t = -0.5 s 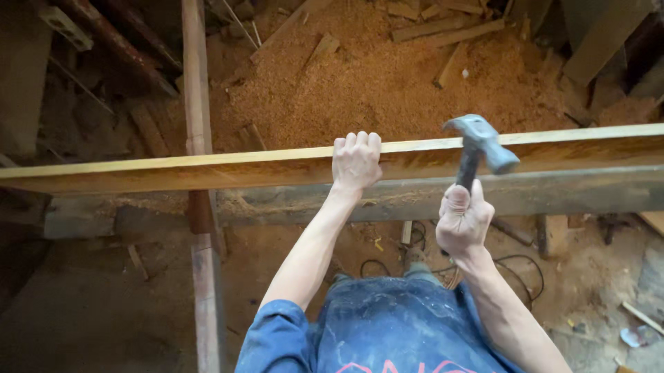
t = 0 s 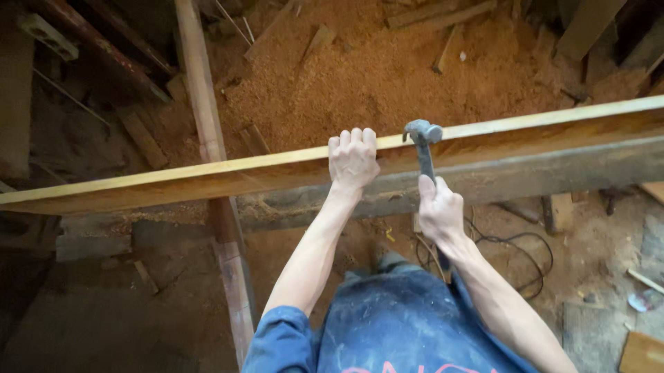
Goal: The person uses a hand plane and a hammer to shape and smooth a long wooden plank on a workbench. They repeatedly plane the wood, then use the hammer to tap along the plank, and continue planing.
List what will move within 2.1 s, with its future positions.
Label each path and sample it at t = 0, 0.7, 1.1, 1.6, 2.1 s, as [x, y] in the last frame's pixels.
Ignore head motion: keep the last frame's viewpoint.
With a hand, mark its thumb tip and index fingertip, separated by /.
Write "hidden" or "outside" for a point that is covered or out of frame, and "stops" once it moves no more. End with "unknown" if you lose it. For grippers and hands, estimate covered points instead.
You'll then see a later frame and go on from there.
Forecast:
metal claw hammer: [424, 157] [406, 151] [418, 157] [396, 147] [349, 170]
left hand: [366, 149]/[367, 144] [365, 155]/[362, 145] [346, 156]/[347, 152] [323, 159]/[324, 153] [316, 162]/[307, 154]
right hand: [429, 178]/[430, 191] [407, 171]/[412, 184] [419, 175]/[421, 184] [390, 181]/[392, 194] [354, 182]/[362, 191]

